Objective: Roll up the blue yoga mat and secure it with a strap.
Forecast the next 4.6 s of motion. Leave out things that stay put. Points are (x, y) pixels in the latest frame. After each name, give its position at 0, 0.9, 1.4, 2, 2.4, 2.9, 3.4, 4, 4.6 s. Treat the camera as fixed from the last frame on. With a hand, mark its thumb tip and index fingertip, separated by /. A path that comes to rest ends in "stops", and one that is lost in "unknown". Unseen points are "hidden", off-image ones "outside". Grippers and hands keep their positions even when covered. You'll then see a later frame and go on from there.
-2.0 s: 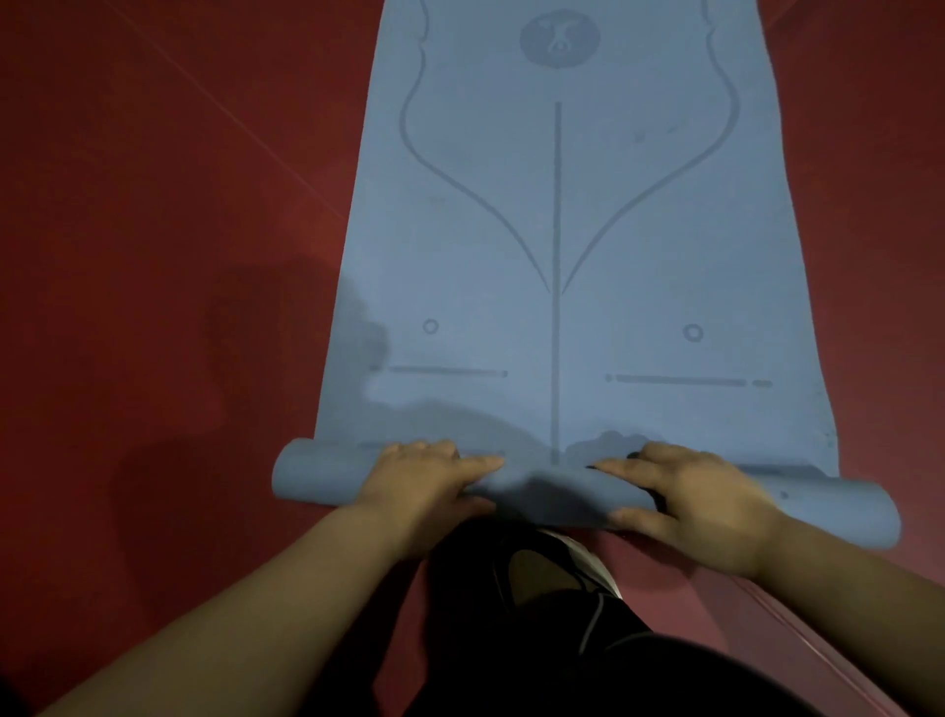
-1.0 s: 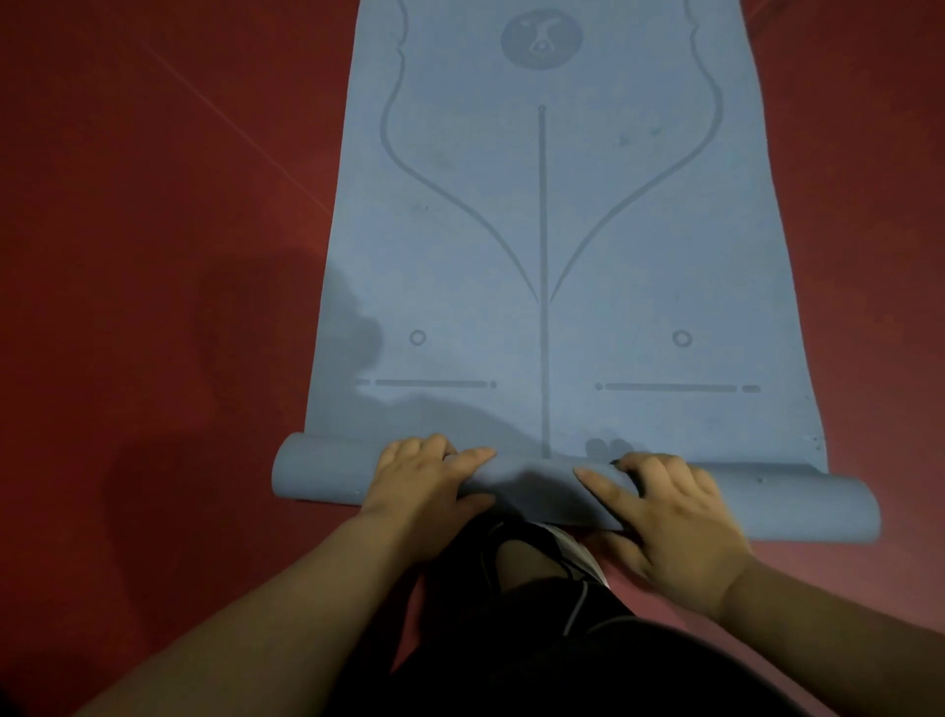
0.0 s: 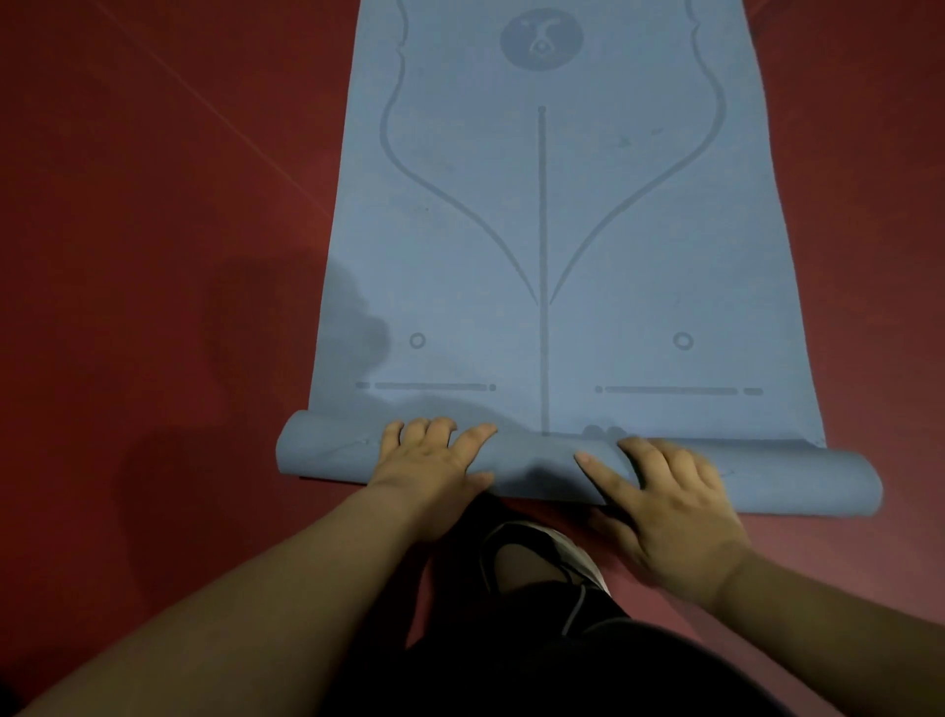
blue yoga mat: (558, 266) (559, 250) (559, 238) (561, 234) (560, 219) (558, 193) (533, 221) (527, 290) (526, 287)
left hand: (490, 464)/(489, 415) (491, 450)/(486, 392) (497, 430)/(491, 374) (492, 428)/(489, 372) (494, 403)/(488, 352) (499, 404)/(490, 338) (471, 435)/(475, 383) (482, 517)/(493, 454) (494, 528)/(492, 469)
right hand: (600, 507)/(593, 451) (591, 464)/(584, 407) (589, 438)/(577, 393) (596, 455)/(589, 395) (591, 422)/(585, 376) (590, 386)/(576, 344) (571, 452)/(549, 389) (595, 526)/(560, 457) (575, 511)/(546, 456)

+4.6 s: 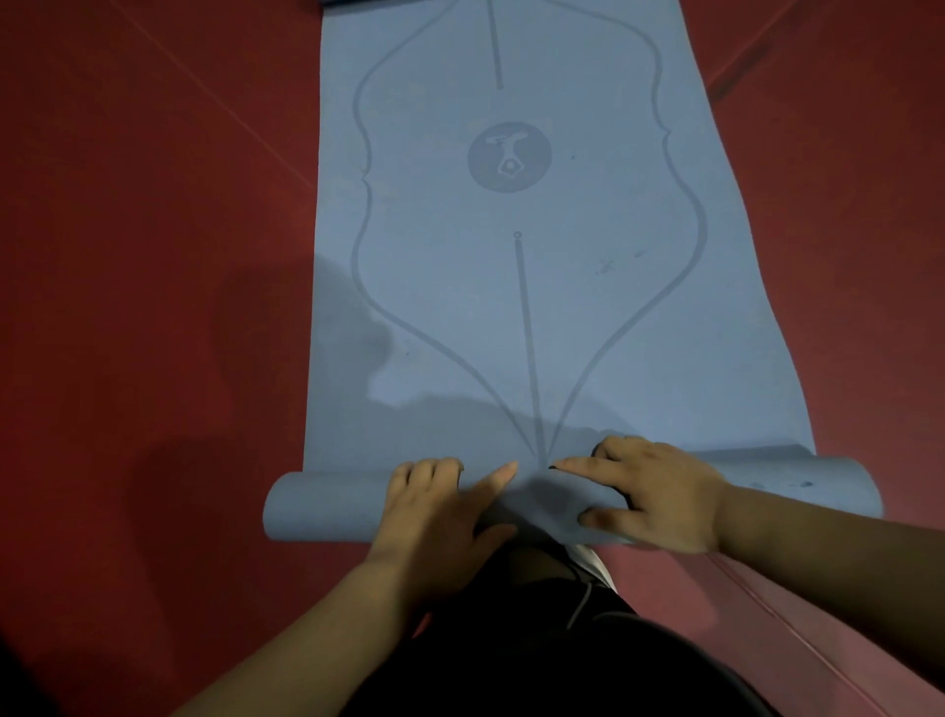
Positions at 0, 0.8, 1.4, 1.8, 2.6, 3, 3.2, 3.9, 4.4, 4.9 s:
blue yoga mat: (539, 293) (543, 281) (538, 273) (542, 260) (537, 247) (534, 233) (532, 227) (529, 222) (523, 199) (513, 264)
left hand: (505, 526)/(503, 469) (506, 489)/(496, 437) (508, 466)/(497, 421) (505, 458)/(490, 407) (510, 438)/(490, 384) (513, 440)/(485, 371) (512, 433)/(486, 367) (507, 410)/(490, 345) (504, 408)/(490, 341) (485, 498)/(479, 435)
right hand: (584, 511)/(556, 457) (571, 500)/(555, 448) (578, 509)/(556, 444) (565, 471)/(550, 417) (572, 460)/(556, 402) (571, 423)/(547, 364) (568, 419)/(549, 360) (581, 425)/(563, 367) (576, 406)/(552, 348) (562, 500)/(536, 440)

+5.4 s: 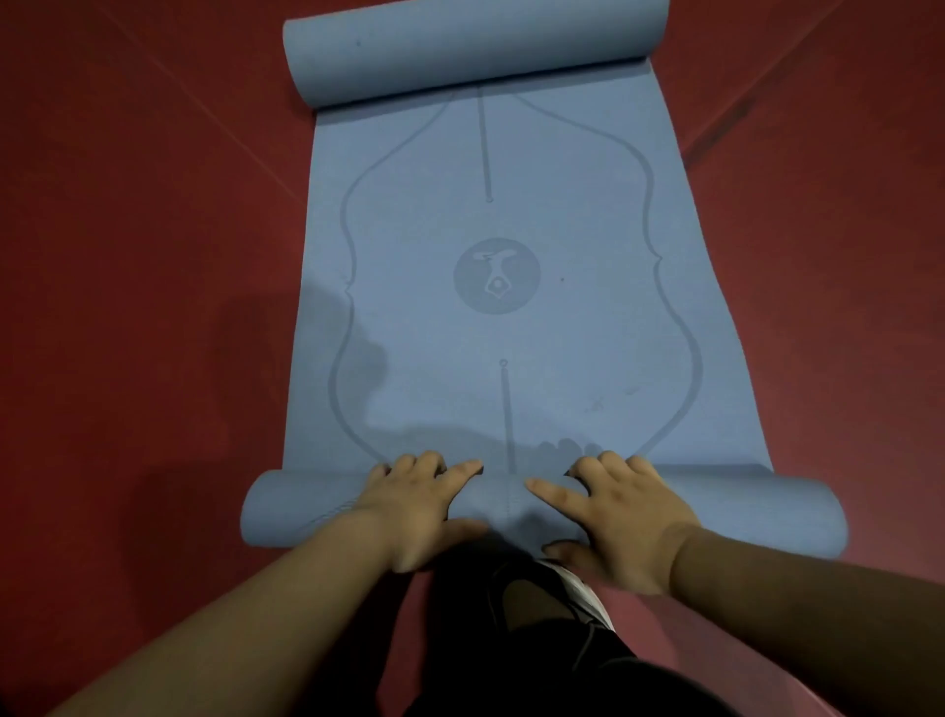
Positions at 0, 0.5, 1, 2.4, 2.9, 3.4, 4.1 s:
blue yoga mat: (511, 296) (509, 290) (512, 283) (503, 264) (501, 267) (490, 333) (493, 324)
left hand: (486, 517)/(477, 455) (484, 523)/(460, 449) (484, 495)/(464, 432) (482, 477)/(461, 398) (481, 466)/(473, 391) (492, 541)/(486, 470) (510, 536)/(475, 466)
right hand: (549, 541)/(538, 477) (549, 523)/(534, 455) (545, 512)/(535, 449) (551, 465)/(532, 400) (552, 481)/(534, 413) (573, 567)/(543, 494) (559, 549)/(536, 472)

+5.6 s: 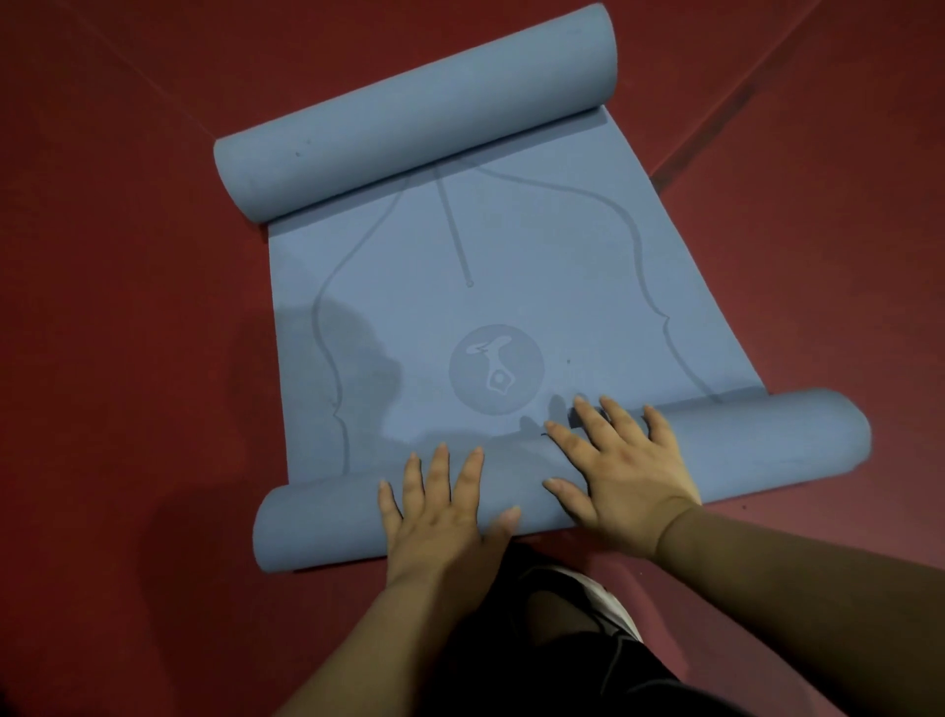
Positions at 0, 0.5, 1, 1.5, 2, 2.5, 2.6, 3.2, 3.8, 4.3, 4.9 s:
blue yoga mat: (495, 313) (491, 301) (490, 293) (486, 285) (484, 271) (480, 263) (479, 263) (475, 250) (475, 245) (474, 257) (521, 392)
left hand: (513, 502)/(472, 441) (504, 464)/(470, 416) (507, 480)/(466, 419) (504, 456)/(467, 402) (484, 423)/(449, 371) (488, 427)/(452, 371) (488, 426)/(453, 370) (484, 426)/(443, 358) (485, 415)/(442, 343) (487, 417)/(443, 346) (515, 549)/(479, 479)
right hand: (551, 478)/(562, 443) (538, 439)/(544, 382) (533, 410)/(539, 360) (555, 480)/(568, 422) (540, 412)/(553, 359) (536, 397)/(553, 336) (541, 436)/(556, 357) (525, 387)/(538, 309) (542, 415)/(529, 315) (538, 404)/(521, 327) (568, 568)/(552, 486)

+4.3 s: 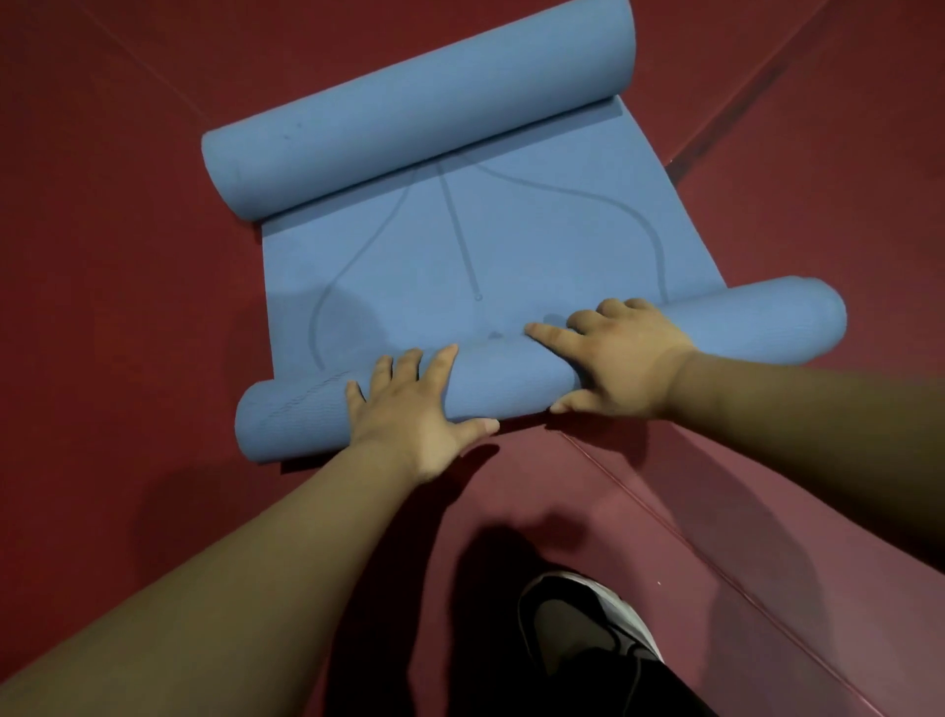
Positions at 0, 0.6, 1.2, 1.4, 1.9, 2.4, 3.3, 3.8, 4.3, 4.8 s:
blue yoga mat: (484, 245) (533, 391) (523, 368) (520, 361) (515, 356) (515, 349) (510, 330) (507, 318) (500, 301) (501, 297)
left hand: (498, 417)/(450, 340) (529, 560)/(488, 482) (526, 536)/(480, 460) (521, 518)/(481, 451) (513, 481)/(478, 428) (519, 511)/(471, 432) (510, 472)/(463, 399) (502, 438)/(463, 373) (506, 442)/(456, 351) (505, 442)/(456, 340)
right hand: (553, 404)/(533, 321) (584, 580)/(567, 491) (565, 505)/(559, 443) (562, 490)/(557, 434) (569, 510)/(572, 444) (558, 469)/(556, 410) (565, 466)/(551, 383) (568, 475)/(546, 383) (551, 418)/(529, 334) (554, 431)/(526, 341)

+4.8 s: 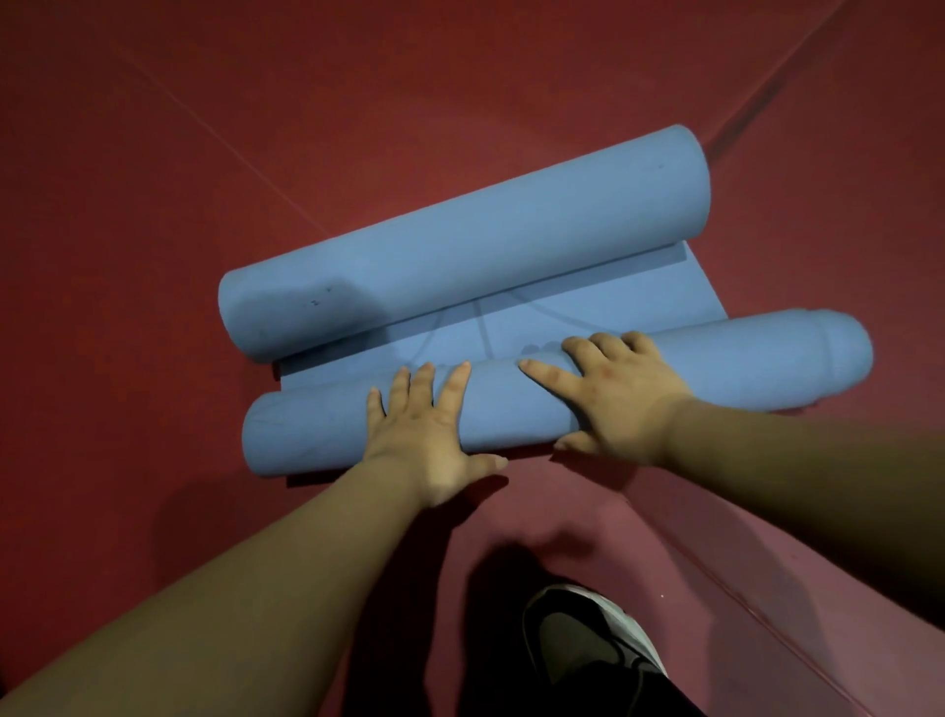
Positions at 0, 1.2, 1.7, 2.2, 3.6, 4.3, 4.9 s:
blue yoga mat: (505, 315) (528, 438) (524, 416) (510, 384) (510, 384) (535, 471) (520, 447)
left hand: (509, 455)/(462, 355) (521, 544)/(488, 439) (518, 513)/(475, 414) (498, 433)/(453, 377) (478, 493)/(455, 392) (516, 589)/(489, 471) (517, 574)/(470, 440)
right hand: (557, 444)/(530, 357) (563, 500)/(564, 420) (557, 458)/(567, 392) (549, 385)/(555, 321) (554, 489)/(515, 385) (587, 550)/(553, 456) (577, 527)/(550, 424)

